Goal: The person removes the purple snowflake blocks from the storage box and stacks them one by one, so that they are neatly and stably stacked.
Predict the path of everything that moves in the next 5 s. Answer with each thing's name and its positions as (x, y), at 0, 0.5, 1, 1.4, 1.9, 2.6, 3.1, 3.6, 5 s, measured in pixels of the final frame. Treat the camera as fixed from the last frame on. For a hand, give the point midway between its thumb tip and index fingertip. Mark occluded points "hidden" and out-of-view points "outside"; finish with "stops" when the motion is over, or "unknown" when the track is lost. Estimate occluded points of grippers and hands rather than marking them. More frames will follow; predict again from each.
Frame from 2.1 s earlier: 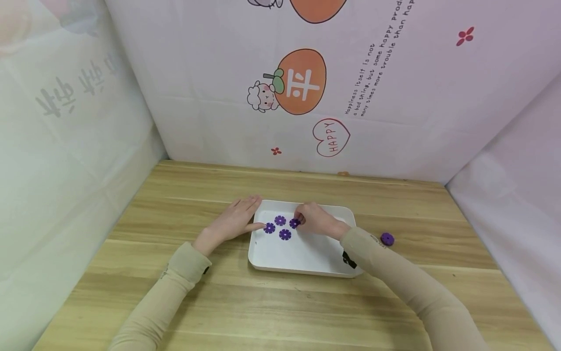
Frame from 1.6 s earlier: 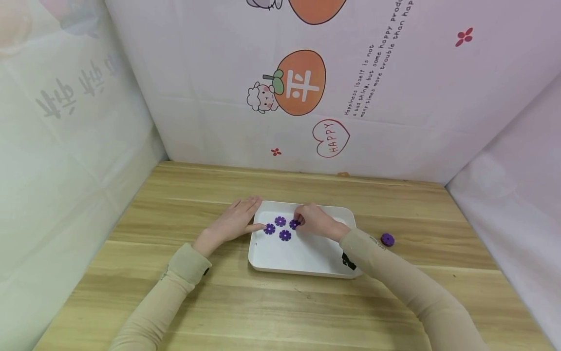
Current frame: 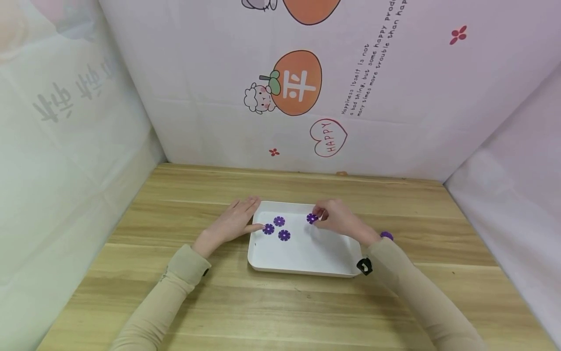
purple snowflake block: (312, 218) (328, 216) (346, 219) (359, 221) (375, 227) (386, 233) stops
right hand: (319, 221) (336, 219) (353, 223) (365, 223) (382, 229) (393, 236) stops

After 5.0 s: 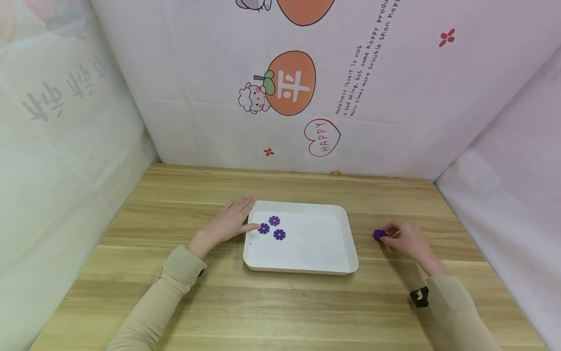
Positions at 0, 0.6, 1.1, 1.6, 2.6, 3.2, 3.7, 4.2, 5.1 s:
right hand: (388, 236) (387, 226) (369, 212) (341, 206) (303, 214) (291, 223) (287, 232) stops

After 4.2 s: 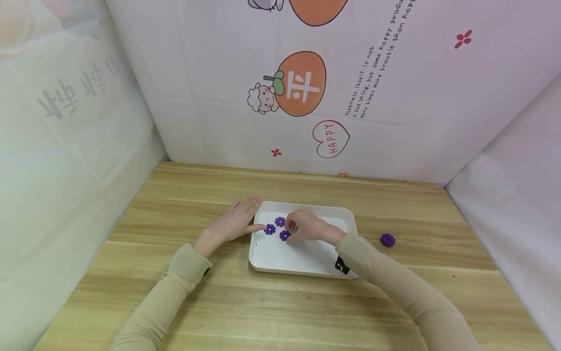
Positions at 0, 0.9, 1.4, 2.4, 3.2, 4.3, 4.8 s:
purple snowflake block: (285, 235) (285, 235) (285, 235) (287, 233) (308, 224) (345, 222) (358, 220)
right hand: (292, 236) (292, 237) (291, 237) (293, 236) (315, 226) (352, 226) (366, 225)

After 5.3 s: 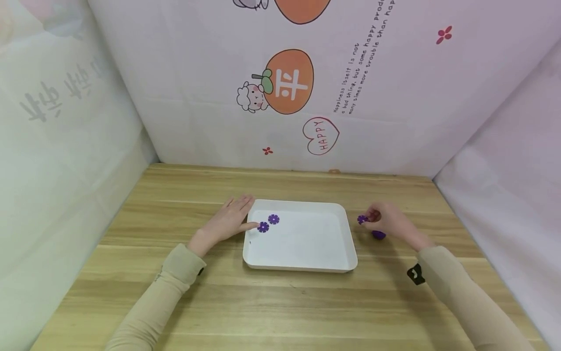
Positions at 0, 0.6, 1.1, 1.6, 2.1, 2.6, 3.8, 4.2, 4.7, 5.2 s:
purple snowflake block: (363, 219) (375, 226) (379, 229) stops
right hand: (370, 223) (383, 228) (387, 231) (387, 233) (387, 233) (388, 233) (387, 229) (378, 219) (348, 210) (321, 208)

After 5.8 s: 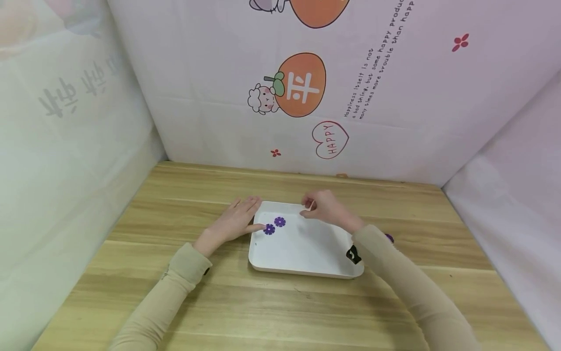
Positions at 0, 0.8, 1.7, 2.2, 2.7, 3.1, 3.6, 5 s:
right hand: (308, 211) (291, 220) (285, 223) (286, 223) (285, 223) (285, 224) (288, 225) (289, 227)

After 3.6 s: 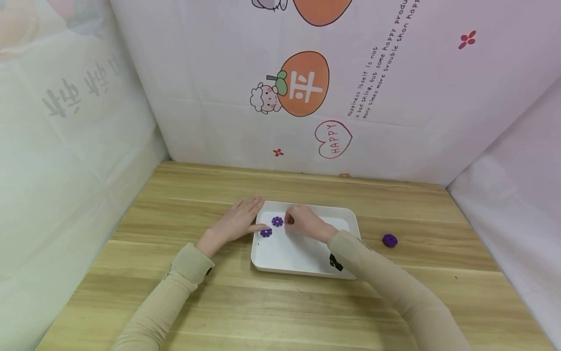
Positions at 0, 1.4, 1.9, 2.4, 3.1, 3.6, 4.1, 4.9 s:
purple snowflake block: (277, 221) (284, 225) (284, 224) (284, 224) (286, 225) (288, 226) (289, 226) (304, 221)
right hand: (290, 225) (292, 227) (292, 226) (291, 227) (294, 227) (296, 228) (297, 228) (313, 224)

